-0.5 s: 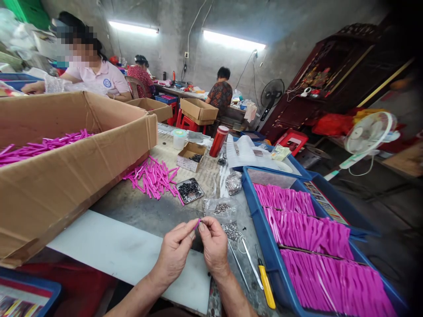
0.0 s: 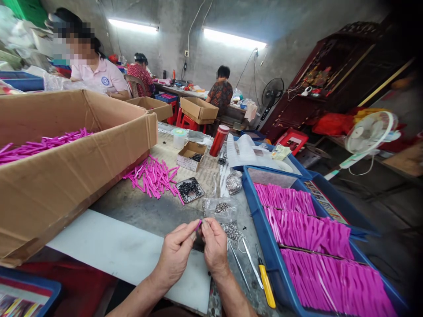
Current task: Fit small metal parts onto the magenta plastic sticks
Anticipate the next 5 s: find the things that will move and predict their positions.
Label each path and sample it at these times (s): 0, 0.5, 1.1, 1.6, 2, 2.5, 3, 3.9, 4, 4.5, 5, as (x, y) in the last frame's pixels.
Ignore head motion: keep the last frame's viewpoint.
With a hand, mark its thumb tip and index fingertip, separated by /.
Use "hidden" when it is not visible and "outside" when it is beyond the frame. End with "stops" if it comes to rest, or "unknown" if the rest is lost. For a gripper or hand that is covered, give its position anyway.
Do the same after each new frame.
magenta plastic stick: (199, 225) (197, 225) (198, 225) (198, 226) (199, 226) (197, 226) (199, 226) (200, 226) (200, 226) (197, 224) (182, 217)
left hand: (196, 235)/(202, 222) (194, 234)/(201, 221) (195, 234)/(202, 222) (195, 235)/(203, 222) (195, 235)/(203, 223) (195, 235)/(202, 222) (196, 235)/(203, 223) (196, 236)/(203, 225) (196, 236)/(203, 225) (194, 232)/(200, 221) (181, 224)/(186, 214)
right hand: (204, 223)/(200, 230) (201, 224)/(199, 227) (203, 224)/(199, 229) (202, 225)/(200, 226) (204, 224)/(200, 230) (201, 225)/(199, 227) (203, 224)/(200, 229) (205, 224)/(200, 233) (205, 224)/(201, 234) (205, 222)/(202, 227) (199, 195)/(198, 200)

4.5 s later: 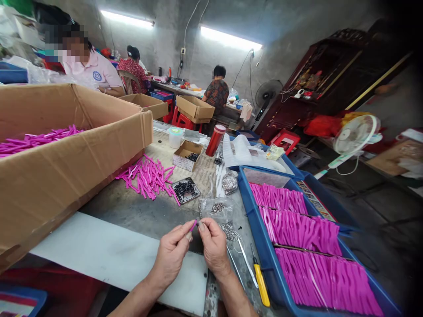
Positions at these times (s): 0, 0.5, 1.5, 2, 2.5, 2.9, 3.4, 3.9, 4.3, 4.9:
magenta plastic stick: (193, 226) (178, 219) stops
left hand: (190, 235)/(196, 222) (177, 226)/(182, 215) stops
right hand: (201, 224)/(198, 229) (196, 196)/(194, 201) (196, 187)/(195, 190) (191, 195)/(191, 198) (189, 194)/(188, 197) (221, 198)/(219, 202) (218, 208)/(215, 209) (217, 207)/(216, 211) stops

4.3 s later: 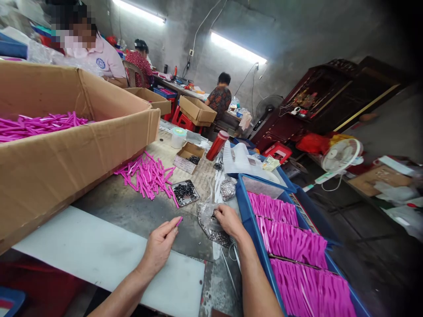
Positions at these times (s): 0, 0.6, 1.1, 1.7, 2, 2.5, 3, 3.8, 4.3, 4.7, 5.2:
magenta plastic stick: (179, 222) (180, 221) (179, 222) (179, 222) (180, 223) (179, 223) (187, 226) (198, 238) stops
left hand: (177, 229)/(181, 218) (177, 229)/(181, 218) (177, 229)/(182, 218) (177, 229)/(182, 218) (177, 229)/(183, 219) (177, 229)/(182, 219) (183, 236)/(190, 225) (195, 247)/(204, 235) stops
right hand: (217, 211)/(216, 217) (217, 212)/(219, 218) (203, 229)/(205, 237) (205, 237)/(200, 240) (204, 242)/(198, 246) (204, 242)/(200, 246) (204, 236)/(204, 238) stops

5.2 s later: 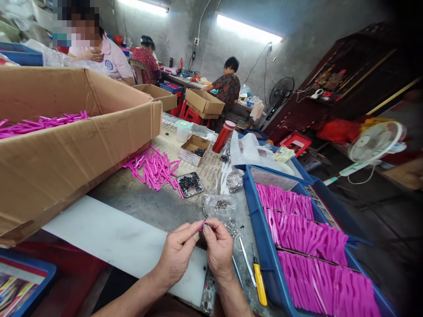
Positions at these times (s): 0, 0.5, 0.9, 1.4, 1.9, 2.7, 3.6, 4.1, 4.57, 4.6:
magenta plastic stick: (202, 226) (201, 227) (203, 228) (200, 227) (202, 227) (201, 226) (185, 213) (180, 213) stops
left hand: (198, 235)/(207, 223) (198, 235)/(206, 224) (199, 236)/(207, 225) (198, 235)/(205, 223) (197, 236)/(205, 225) (197, 236)/(204, 224) (181, 222)/(187, 211) (177, 221)/(183, 211) stops
right hand: (205, 227)/(203, 227) (208, 226)/(201, 230) (208, 226)/(203, 233) (204, 226)/(202, 229) (208, 224)/(203, 233) (204, 226)/(200, 233) (205, 225)/(204, 232) (209, 229)/(208, 234) (190, 222)/(187, 223) (190, 222)/(186, 223)

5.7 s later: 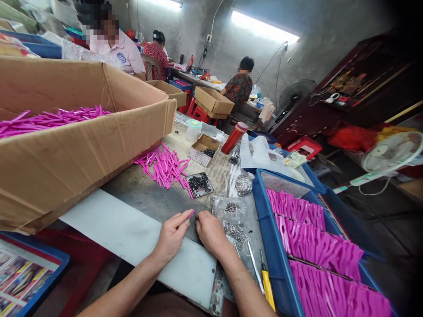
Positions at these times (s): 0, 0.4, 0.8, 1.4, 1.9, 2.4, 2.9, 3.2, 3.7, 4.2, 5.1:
magenta plastic stick: (192, 214) (193, 215) (202, 220) (204, 222) stops
left hand: (188, 221)/(194, 211) (190, 223)/(195, 212) (198, 230)/(205, 220) (200, 231)/(208, 221) (200, 233)/(209, 223) stops
right hand: (199, 220)/(197, 222) (203, 219)/(202, 221) (208, 221)/(208, 223) stops

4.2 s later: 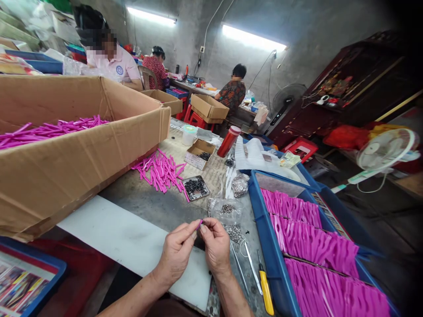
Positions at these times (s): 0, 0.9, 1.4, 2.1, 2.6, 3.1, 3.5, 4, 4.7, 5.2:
left hand: (197, 233)/(204, 222) (197, 235)/(205, 224) (197, 234)/(204, 223) (198, 235)/(205, 224) (193, 231)/(200, 220) (190, 229)/(197, 218) (191, 229)/(197, 218) (190, 229)/(196, 218) (196, 235)/(204, 224) (201, 239)/(210, 229)
right hand: (201, 226)/(202, 225) (203, 225)/(201, 226) (203, 226)/(199, 229) (204, 226)/(201, 228) (223, 221)/(220, 222) (230, 209)/(226, 210) (221, 224)/(215, 225) (209, 233)/(205, 235) (211, 229)/(211, 231) (211, 231)/(210, 233)

